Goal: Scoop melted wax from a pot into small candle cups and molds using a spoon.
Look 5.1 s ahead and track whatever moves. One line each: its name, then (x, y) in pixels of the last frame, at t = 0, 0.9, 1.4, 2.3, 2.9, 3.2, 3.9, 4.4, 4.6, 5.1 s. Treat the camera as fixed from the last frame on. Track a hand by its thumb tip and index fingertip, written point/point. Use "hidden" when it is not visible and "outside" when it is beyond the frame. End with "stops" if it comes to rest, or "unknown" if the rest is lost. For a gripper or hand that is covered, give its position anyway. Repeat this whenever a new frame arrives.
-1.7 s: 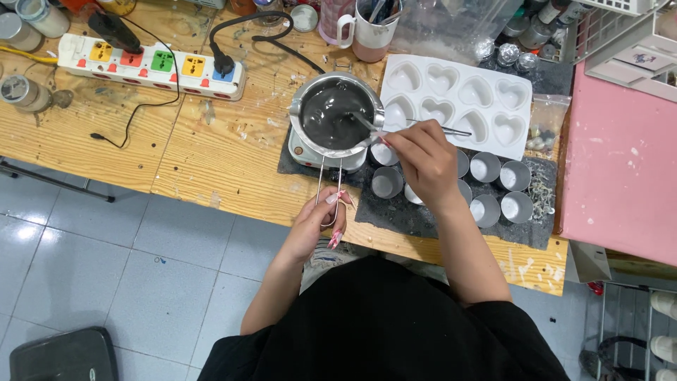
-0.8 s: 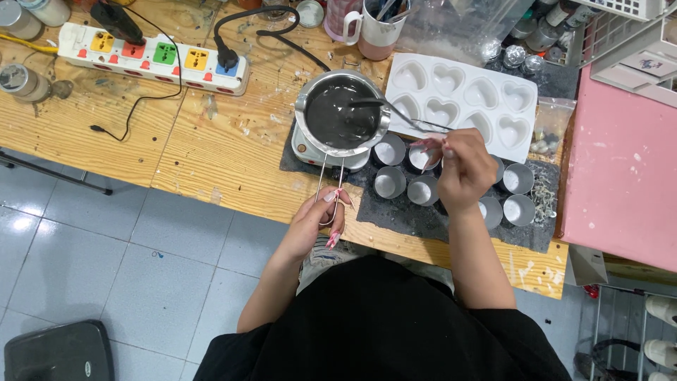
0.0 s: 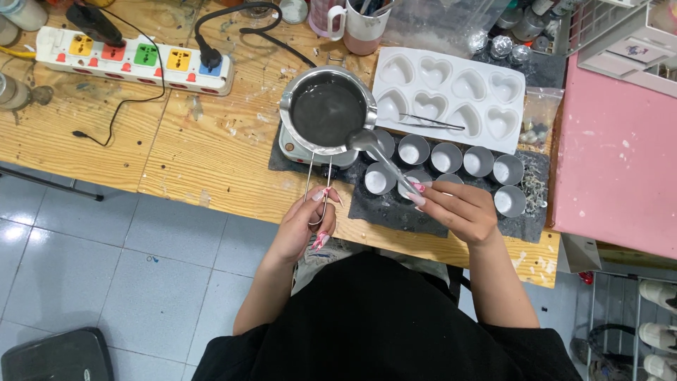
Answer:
metal spoon: (385, 162) (424, 106) (420, 137) (418, 113) (434, 96) (439, 101) stops
left hand: (317, 193)/(337, 201) (319, 193)/(337, 198) (309, 189)/(330, 198) (327, 192)/(345, 198) (349, 219)/(357, 206) (363, 207)/(356, 191) (372, 217)/(356, 186) (377, 216)/(357, 188) (377, 215)/(357, 187) (382, 219)/(360, 188)
right hand: (422, 196)/(419, 192) (490, 140)/(480, 129) (463, 180)/(463, 176) (485, 128)/(476, 130) (483, 99)/(478, 102) (478, 126)/(483, 110) (372, 196)/(376, 192) (374, 190)/(377, 187) (378, 188)/(381, 185) (367, 187)/(374, 186)

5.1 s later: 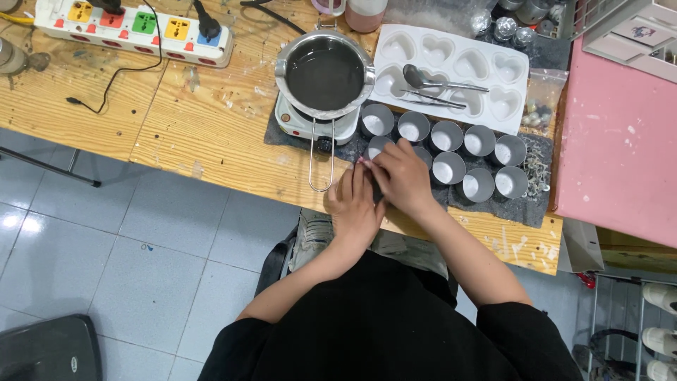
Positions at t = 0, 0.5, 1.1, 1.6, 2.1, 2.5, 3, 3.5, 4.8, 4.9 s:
small gray metal candle cup: (380, 149) (383, 147) (382, 147) (388, 148) (397, 140) (441, 120) (444, 135) (456, 149) (395, 163) (381, 170)
left hand: (383, 201)/(363, 168) (384, 194)/(363, 163) (401, 198)/(368, 160) (402, 196)/(368, 157) (403, 195)/(369, 158) (399, 201)/(368, 161) (409, 207)/(383, 161) (415, 206)/(397, 156) (359, 192)/(363, 182) (360, 190)/(364, 179)
right hand: (370, 164)/(378, 164) (384, 151)/(391, 156) (377, 156)/(388, 158) (390, 144)/(404, 154) (402, 135)/(408, 146) (470, 112)/(464, 125) (471, 120)/(457, 128) (487, 140)/(470, 142) (388, 188)/(391, 182) (378, 192)/(385, 188)

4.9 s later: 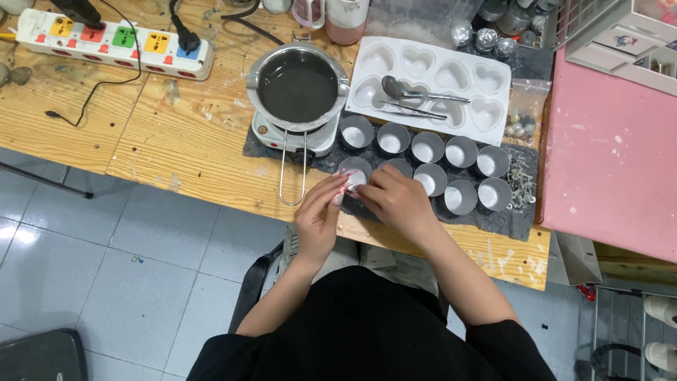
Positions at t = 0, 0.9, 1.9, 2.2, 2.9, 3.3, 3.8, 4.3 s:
small gray metal candle cup: (354, 175) (466, 117) (469, 109) stops
small gray metal candle cup: (355, 133) (355, 133) (356, 122) (356, 121) (360, 117) (388, 83) (400, 120) (404, 139)
left hand: (340, 196)/(344, 185) (373, 192)/(362, 163) (391, 197)/(361, 161) (386, 190)/(355, 158) (395, 193)/(360, 154) (395, 192)/(359, 155) (394, 189)/(361, 151) (400, 149)/(387, 135)
right hand: (357, 197)/(364, 193) (459, 137)/(466, 132) (357, 137)/(367, 134) (355, 142)/(363, 129) (364, 125)/(373, 125) (395, 81)/(402, 87) (426, 98)/(419, 112) (434, 127)/(421, 137)

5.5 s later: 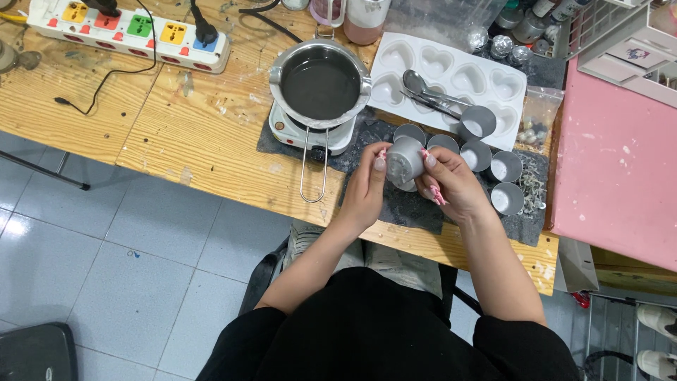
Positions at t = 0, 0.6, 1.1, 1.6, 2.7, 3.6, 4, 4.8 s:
small gray metal candle cup: (405, 160) (388, 94) (326, 77) (325, 79) (322, 84) (359, 69) (392, 77) (377, 87)
left hand: (379, 158)/(390, 146) (376, 173)/(383, 169) (382, 175)/(384, 169) (382, 176)/(384, 172) (319, 162)/(348, 193) (306, 168)/(332, 194) (305, 168)/(322, 196) (308, 168)/(322, 198)
right hand: (431, 155)/(424, 167) (402, 118)/(401, 111) (339, 99)/(338, 90) (335, 103)/(334, 93) (337, 106)/(334, 96) (373, 72)/(378, 69) (404, 98)/(403, 90) (389, 108)/(387, 100)

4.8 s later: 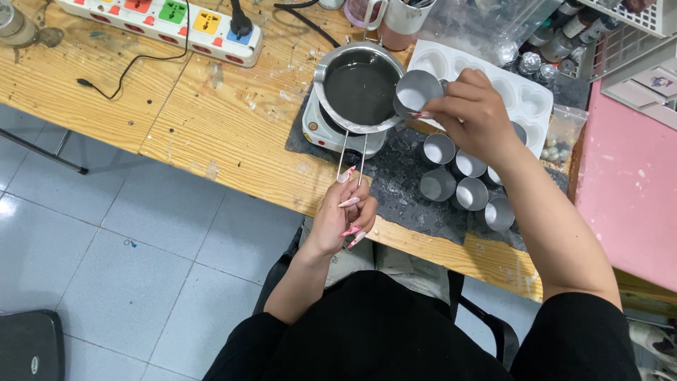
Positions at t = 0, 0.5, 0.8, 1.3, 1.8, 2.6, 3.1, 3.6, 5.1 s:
small gray metal candle cup: (418, 94) (405, 113) (410, 114) (432, 101) (402, 113) (437, 99) (461, 103) (479, 124) (419, 151)
left hand: (342, 171)/(353, 202) (342, 171)/(353, 203) (342, 171)/(351, 204) (342, 173)/(351, 204) (341, 173)/(352, 205) (339, 175)/(352, 207) (344, 176)/(357, 207) (349, 177)/(364, 207) (394, 157)/(401, 167)
right hand: (426, 116)/(427, 109) (414, 137)/(415, 132) (417, 138)/(418, 134) (465, 95)/(454, 106) (404, 140)/(410, 132) (472, 91)/(460, 98) (496, 93)/(481, 108) (510, 128)/(507, 140) (465, 133)/(474, 117)

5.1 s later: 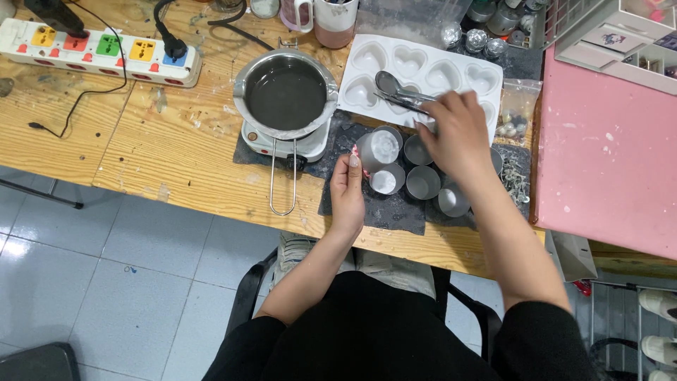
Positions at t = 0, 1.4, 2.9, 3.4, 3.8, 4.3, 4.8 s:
metal tweezers: (405, 104) (423, 159) (420, 159) (406, 173) (423, 160) (409, 170) (415, 170)
left hand: (353, 158)/(364, 168) (360, 155)/(367, 165) (368, 155)/(372, 165) (361, 154)/(368, 159) (361, 154)/(369, 162) (358, 153)/(367, 158) (363, 150)/(370, 157)
right hand: (419, 125)/(424, 108) (424, 173)/(422, 157) (426, 171)/(424, 157) (413, 185)/(410, 171) (427, 173)/(424, 158) (415, 183)/(412, 166) (421, 182)/(418, 164)

